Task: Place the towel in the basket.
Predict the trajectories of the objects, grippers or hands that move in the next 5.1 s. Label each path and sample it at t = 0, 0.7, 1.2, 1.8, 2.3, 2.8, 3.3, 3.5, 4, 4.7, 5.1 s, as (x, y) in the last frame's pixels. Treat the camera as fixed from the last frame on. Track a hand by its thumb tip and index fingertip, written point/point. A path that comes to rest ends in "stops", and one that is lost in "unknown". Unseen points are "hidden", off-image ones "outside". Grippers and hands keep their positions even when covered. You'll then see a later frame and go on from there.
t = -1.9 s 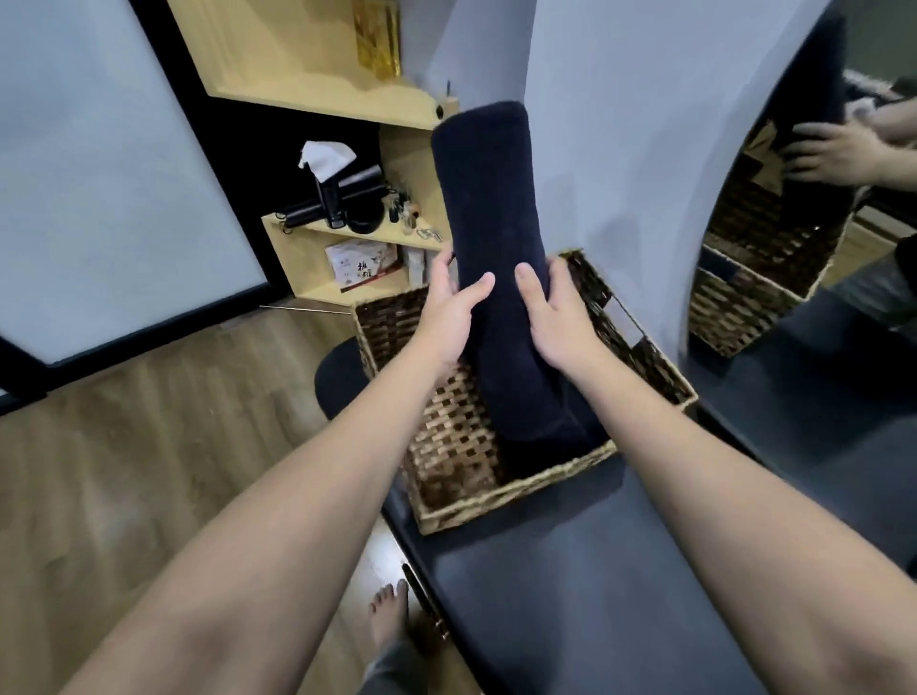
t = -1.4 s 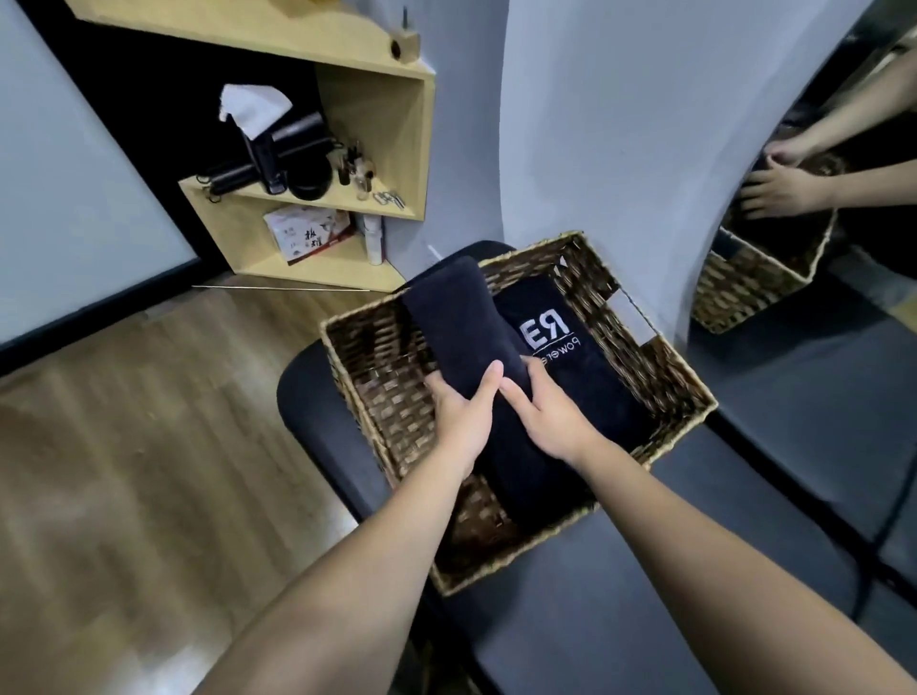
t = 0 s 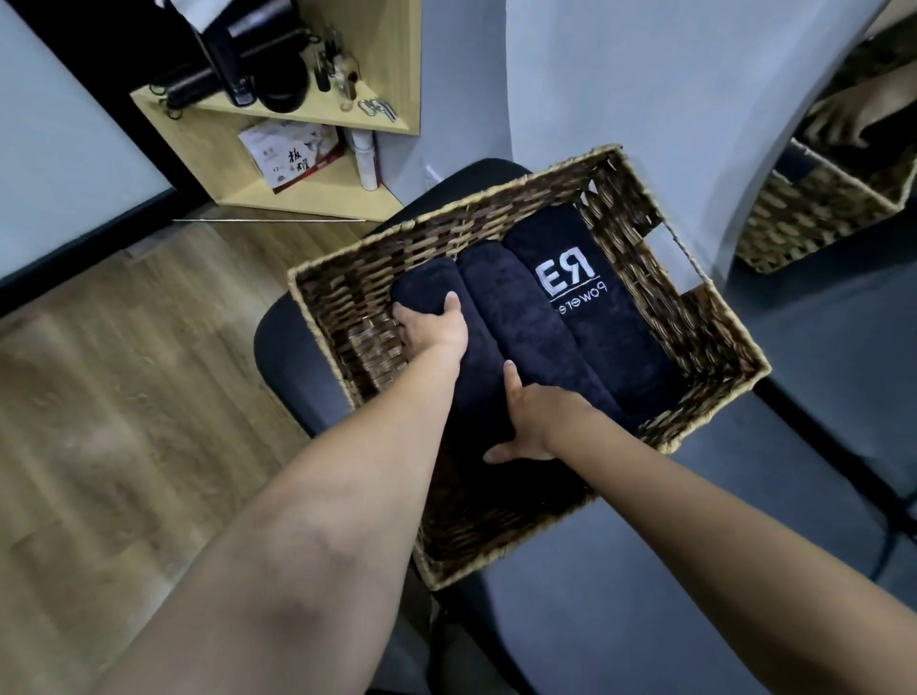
rolled navy towel: (473, 380) (480, 378) (485, 380) (488, 385) (491, 392) (489, 393) (490, 391) (488, 390) (493, 391) (504, 393) (549, 469)
left hand: (452, 294)/(397, 308) (444, 279)/(414, 301) (454, 277)/(423, 300) (464, 285)/(446, 310) (467, 285)/(437, 301) (467, 293)/(442, 309) (467, 288)/(440, 307) (463, 288)/(433, 308) (478, 380)/(458, 415) (491, 380)/(467, 406) (555, 351)/(520, 307)
right hand: (485, 453)/(507, 356) (498, 434)/(522, 407) (510, 468)/(539, 465) (509, 495)/(534, 465) (500, 482)/(529, 448) (494, 487)/(519, 426) (499, 480)/(523, 443) (502, 475)/(530, 447) (541, 395)/(579, 378) (552, 407)/(571, 391) (588, 374)/(595, 367)

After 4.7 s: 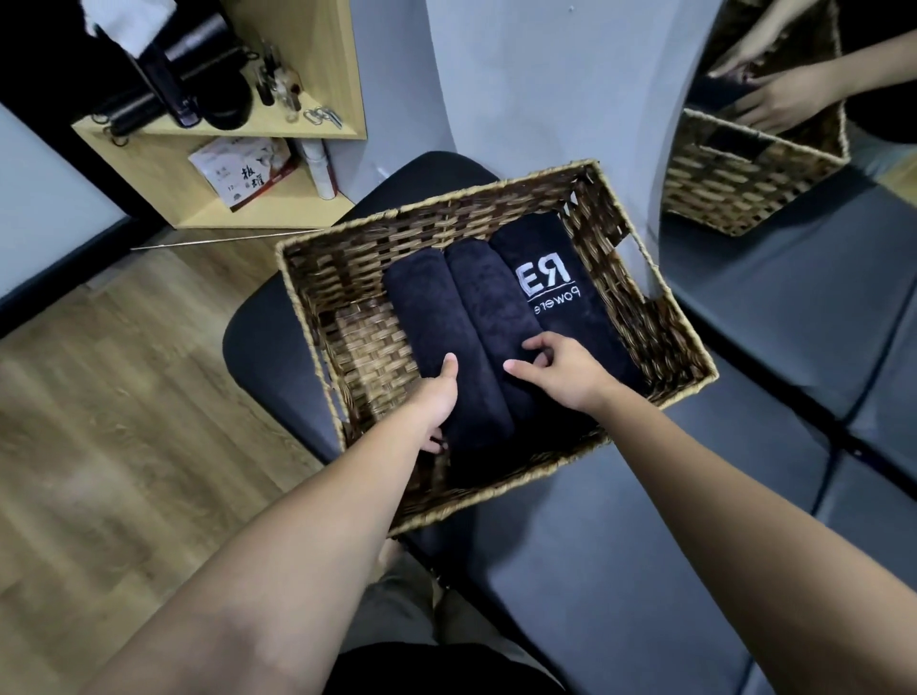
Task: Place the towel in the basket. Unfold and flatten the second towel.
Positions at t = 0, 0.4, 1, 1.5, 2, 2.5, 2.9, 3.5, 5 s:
rolled navy towel: (453, 351) (485, 397) stops
left hand: (449, 350)/(433, 380) (498, 312)/(465, 277) (666, 300)/(657, 241) (899, 547)/outside outside outside outside outside outside
right hand: (506, 366)/(524, 352) (532, 329)/(540, 325) (699, 329)/(732, 290) (890, 578)/outside outside outside outside outside outside

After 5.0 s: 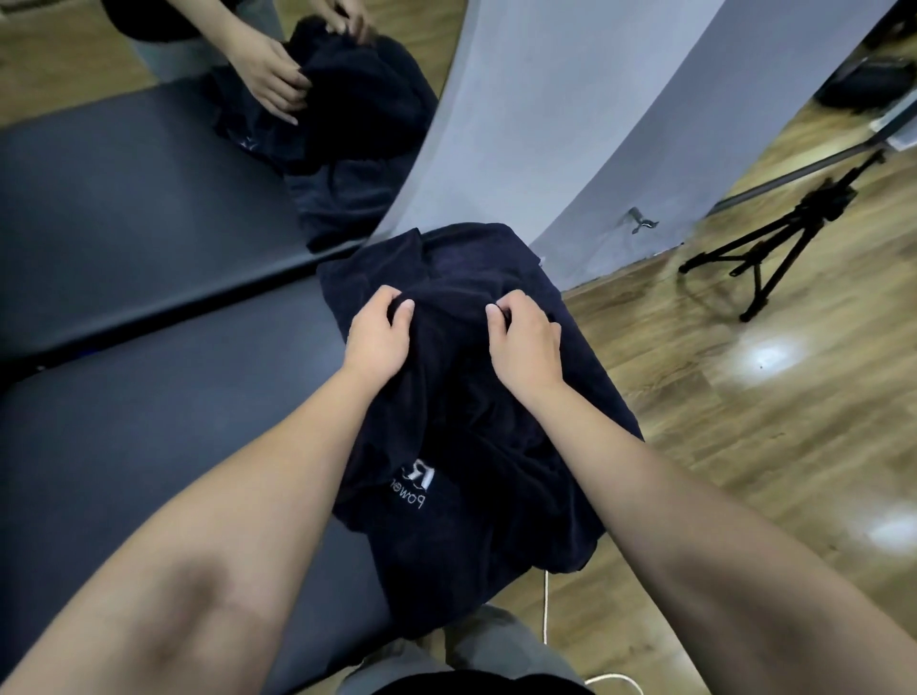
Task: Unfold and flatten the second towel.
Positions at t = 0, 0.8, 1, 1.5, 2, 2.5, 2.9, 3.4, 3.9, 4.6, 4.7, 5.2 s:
navy towel with white logo: (458, 416) (364, 449) (309, 483) (212, 553) (140, 595) (140, 595) (153, 567) (91, 571) outside outside outside outside
left hand: (401, 301)/(401, 310) (171, 368)/(187, 381) (74, 425)/(95, 434) outside (59, 628)/(14, 588) (33, 643)/outside (38, 560)/outside outside outside outside outside outside
right hand: (494, 310)/(498, 318) (368, 381)/(379, 370) (351, 405)/(359, 391) (256, 488)/(268, 465) (143, 604)/(158, 560) (77, 638)/(123, 583) (68, 583)/(133, 535) outside outside outside outside outside

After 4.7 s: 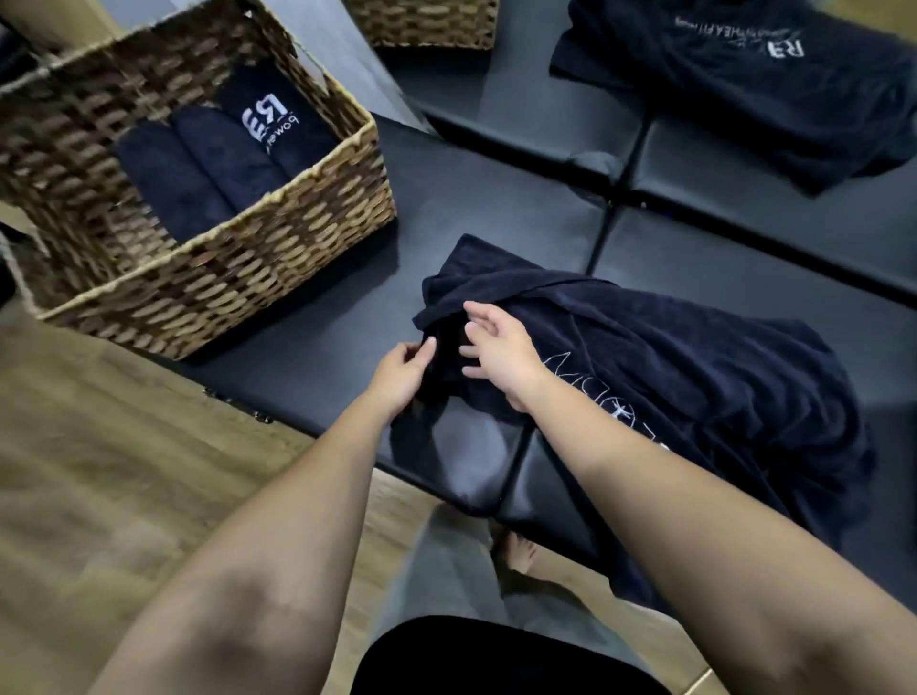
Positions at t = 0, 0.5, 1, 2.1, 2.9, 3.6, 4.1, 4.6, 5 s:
navy towel with white logo: (645, 394) (616, 379) (571, 381) (573, 366) (554, 382) (544, 388) (543, 381) (538, 374) (537, 370)
left hand: (435, 341)/(430, 354) (435, 359)/(434, 351) (361, 312)/(375, 313) (369, 377)/(363, 381) (338, 348)/(340, 354) (362, 383)/(351, 381) (351, 360)/(343, 359) (360, 320)/(367, 312) (362, 291)/(362, 290)
right hand: (468, 328)/(463, 308) (440, 301)/(458, 314) (405, 310)/(413, 339) (412, 320)/(425, 325) (406, 334)/(421, 329) (414, 275)/(422, 298) (396, 296)/(401, 309) (386, 291)/(383, 305) (390, 297)/(377, 300)

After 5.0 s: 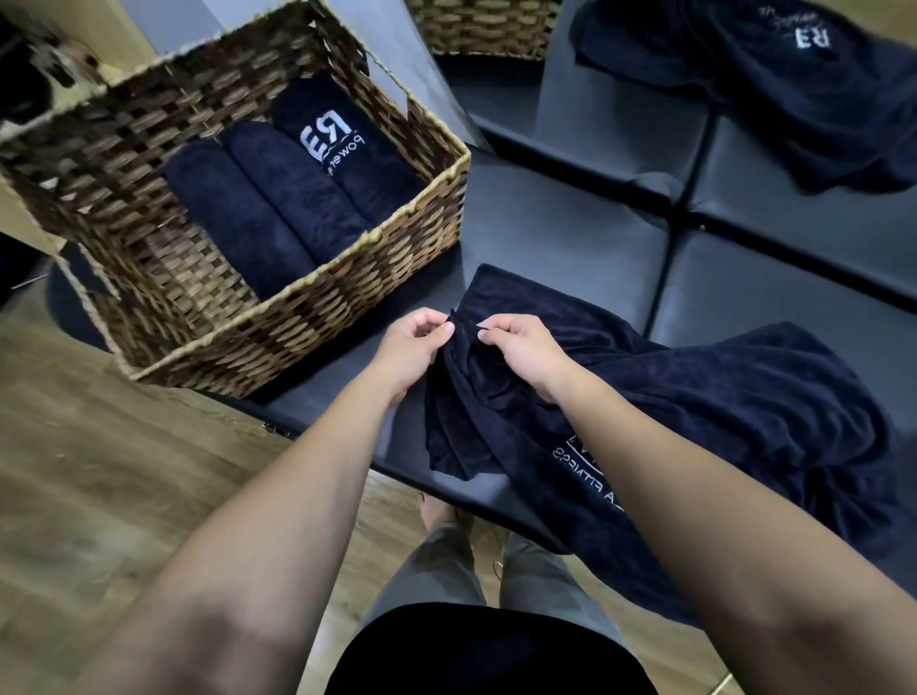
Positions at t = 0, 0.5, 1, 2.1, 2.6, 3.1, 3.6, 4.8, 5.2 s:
navy towel with white logo: (662, 423) (663, 424) (673, 428) (662, 393) (646, 409) (650, 380) (639, 372) (642, 351) (661, 347)
left hand: (449, 328)/(452, 328) (455, 314)/(456, 313) (480, 257)/(483, 240) (475, 127)/(488, 107) (485, 118)/(503, 104) (496, 83)/(513, 55) (474, 64)/(488, 32) (473, 74)/(480, 53) (457, 65)/(461, 58)
right hand: (480, 335)/(469, 340) (489, 331)/(485, 314) (502, 315)/(525, 301) (612, 361)/(624, 342) (684, 355)/(687, 369) (714, 361)/(733, 372) (786, 440)/(780, 436) outside outside

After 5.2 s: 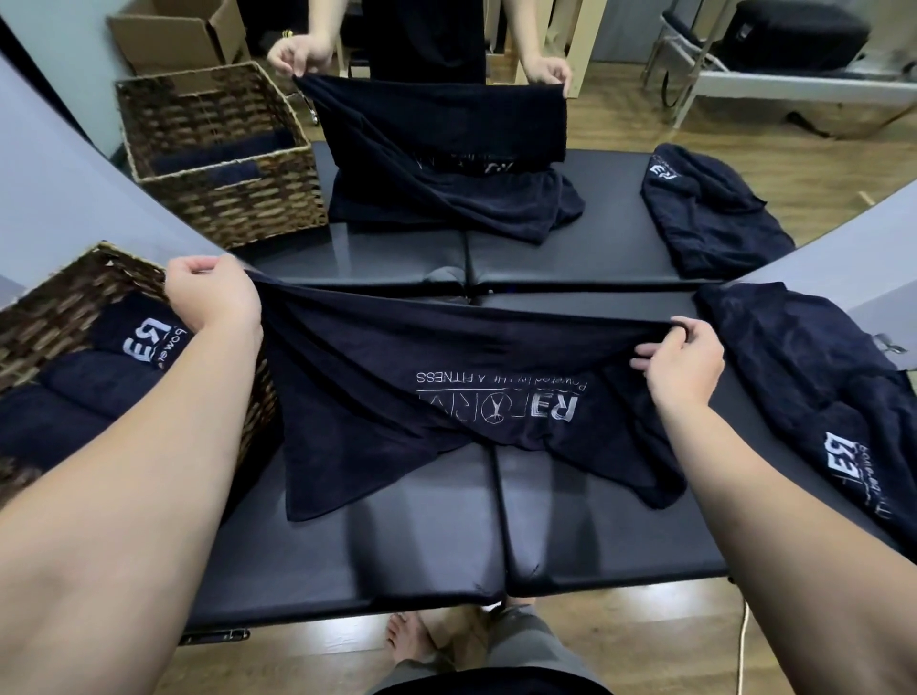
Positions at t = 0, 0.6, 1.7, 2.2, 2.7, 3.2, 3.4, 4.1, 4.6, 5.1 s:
navy towel with white logo: (470, 387) (474, 349) (473, 382) (472, 386) (486, 401) (504, 408) (504, 408) (492, 405) (494, 408) (496, 428)
left hand: (216, 265)/(216, 261) (256, 248)/(233, 241) (327, 502)/(299, 490) (357, 500)/(354, 496) (296, 523)/(287, 512) (392, 510)/(362, 550) (427, 487)/(434, 507) (436, 483)/(437, 497) (398, 501)/(400, 507) (425, 495)/(427, 519)
right hand: (684, 336)/(668, 321) (600, 253)/(625, 220) (641, 435)/(668, 429) (628, 415)/(646, 425) (709, 383)/(717, 391) (588, 442)/(594, 468) (593, 443)/(589, 456) (598, 423)/(604, 446) (660, 399)/(667, 412) (631, 428)/(635, 445)

